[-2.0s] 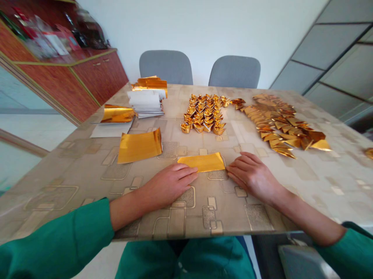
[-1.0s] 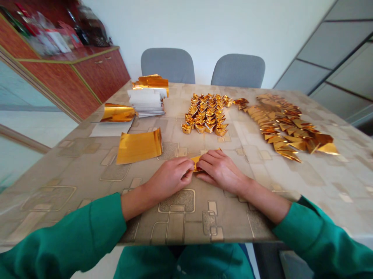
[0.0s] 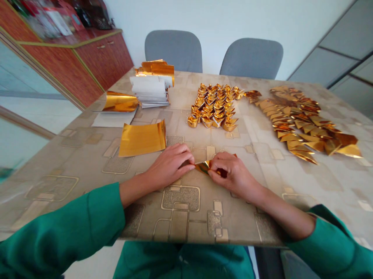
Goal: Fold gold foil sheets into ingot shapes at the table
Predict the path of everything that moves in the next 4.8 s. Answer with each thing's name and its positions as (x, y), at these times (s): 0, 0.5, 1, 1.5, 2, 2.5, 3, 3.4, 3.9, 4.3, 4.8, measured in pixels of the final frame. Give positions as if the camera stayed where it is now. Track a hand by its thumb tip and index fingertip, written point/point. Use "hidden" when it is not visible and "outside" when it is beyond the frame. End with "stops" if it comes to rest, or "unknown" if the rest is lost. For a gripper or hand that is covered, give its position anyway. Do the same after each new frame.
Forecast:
gold foil sheet: (204, 166) (204, 167) (203, 166) (205, 165) (215, 165) (213, 167) (212, 165) (211, 167) (208, 155) (206, 157) (205, 168)
left hand: (195, 165)/(192, 166) (194, 164)/(191, 163) (195, 163)/(193, 163) (199, 184)/(207, 176) (197, 186)/(208, 177) (181, 173)/(192, 167) (210, 187)/(210, 176) (201, 173)/(199, 170) (200, 167)/(204, 161) (198, 173)/(200, 176) (193, 185)/(188, 185)
right hand: (210, 169)/(216, 179) (212, 170)/(214, 175) (214, 171)/(212, 171) (214, 172)/(213, 172) (213, 190)/(213, 185) (214, 193)/(214, 186) (222, 186)/(213, 179) (230, 185)/(221, 173) (220, 176)/(218, 173) (205, 191)/(205, 177) (207, 181)/(207, 184)

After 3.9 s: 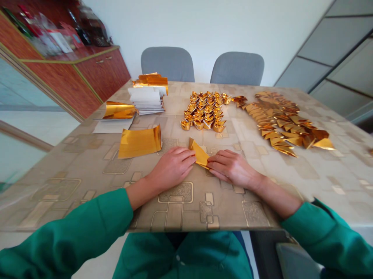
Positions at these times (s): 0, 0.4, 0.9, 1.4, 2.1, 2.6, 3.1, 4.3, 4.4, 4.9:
gold foil sheet: (199, 153) (197, 155) (197, 164) (196, 166) (196, 168) (199, 163) (204, 165) (204, 165) (205, 165) (202, 166)
left hand: (193, 165)/(197, 159) (191, 170)/(193, 173) (187, 180)/(182, 181) (189, 182)/(185, 185) (187, 180)/(182, 182) (192, 186)/(196, 182) (185, 190)/(193, 183) (192, 185)/(194, 182) (197, 182)/(195, 181) (195, 173)/(195, 173)
right hand: (210, 170)/(209, 169) (197, 184)/(197, 173) (199, 176)/(199, 178) (198, 175)/(202, 180) (200, 171)/(202, 177) (198, 174)/(200, 174) (209, 188)/(203, 179) (216, 183)/(216, 184) (220, 159)/(219, 163) (207, 160)/(206, 158)

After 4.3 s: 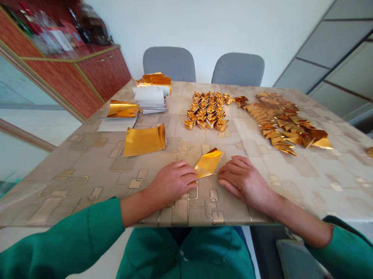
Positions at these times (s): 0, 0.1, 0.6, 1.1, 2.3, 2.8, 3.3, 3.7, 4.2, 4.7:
left hand: (197, 182)/(198, 179) (202, 179)/(199, 179) (199, 171)/(199, 170) (197, 161)/(198, 165) (193, 171)/(196, 173) (194, 174)/(201, 169) (194, 175)/(200, 170) (193, 174)/(204, 166) stops
right hand: (220, 180)/(220, 181) (224, 157)/(222, 160) (211, 158)/(209, 157) (216, 158)/(219, 162) (205, 159)/(208, 160) (204, 159)/(208, 158) (203, 159)/(207, 157) (213, 161)/(207, 158) (211, 159)/(211, 156) (217, 175)/(210, 162)

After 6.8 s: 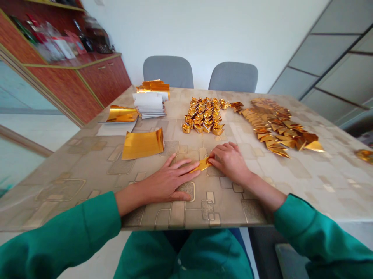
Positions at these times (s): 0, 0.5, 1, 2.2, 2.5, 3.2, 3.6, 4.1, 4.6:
gold foil sheet: (202, 164) (202, 165) (201, 165) (201, 138) (201, 143) (204, 153) (202, 151) (201, 149) (199, 145)
left hand: (191, 200)/(202, 172) (188, 200)/(199, 174) (196, 168)/(192, 165) (202, 141)/(197, 143) (203, 147)/(197, 149) (207, 153)/(200, 156) (204, 150)/(197, 153) stops
right hand: (210, 159)/(212, 159) (209, 160)/(208, 158) (208, 161)/(210, 161) (214, 144)/(213, 150) (208, 151)/(211, 150) (208, 151)/(212, 158) (212, 148)/(209, 150) (207, 154)/(213, 159) (201, 157)/(204, 163)

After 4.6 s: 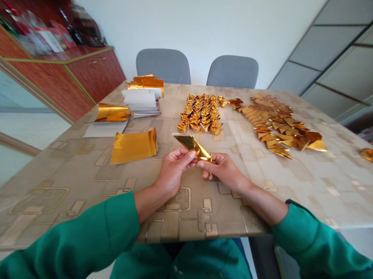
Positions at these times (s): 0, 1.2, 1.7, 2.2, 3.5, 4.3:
gold foil sheet: (195, 148) (199, 158) (198, 150) (198, 152) (196, 154) (194, 153)
left hand: (199, 153)/(193, 158) (200, 158)/(194, 157) (203, 159)/(195, 159) (204, 160)/(197, 161) (203, 160)/(200, 160) (201, 158)/(195, 159)
right hand: (197, 162)/(200, 167) (208, 173)/(203, 167) (205, 157)/(213, 159) (204, 161)/(210, 164) stops

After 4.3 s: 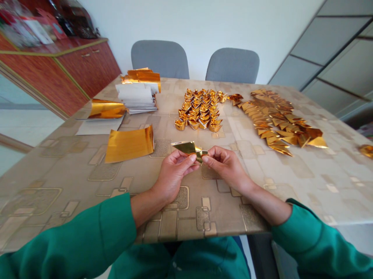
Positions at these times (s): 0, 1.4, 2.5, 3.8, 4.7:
gold foil sheet: (192, 150) (191, 149) (197, 148) (197, 160) (197, 158)
left hand: (199, 156)/(193, 157) (197, 155)/(181, 158) (194, 154)/(197, 155) (196, 158)/(191, 155) (197, 155)/(191, 156)
right hand: (203, 157)/(208, 163) (204, 153)/(209, 164) (211, 148)/(212, 161) (203, 170)/(196, 167) (200, 173)/(193, 169)

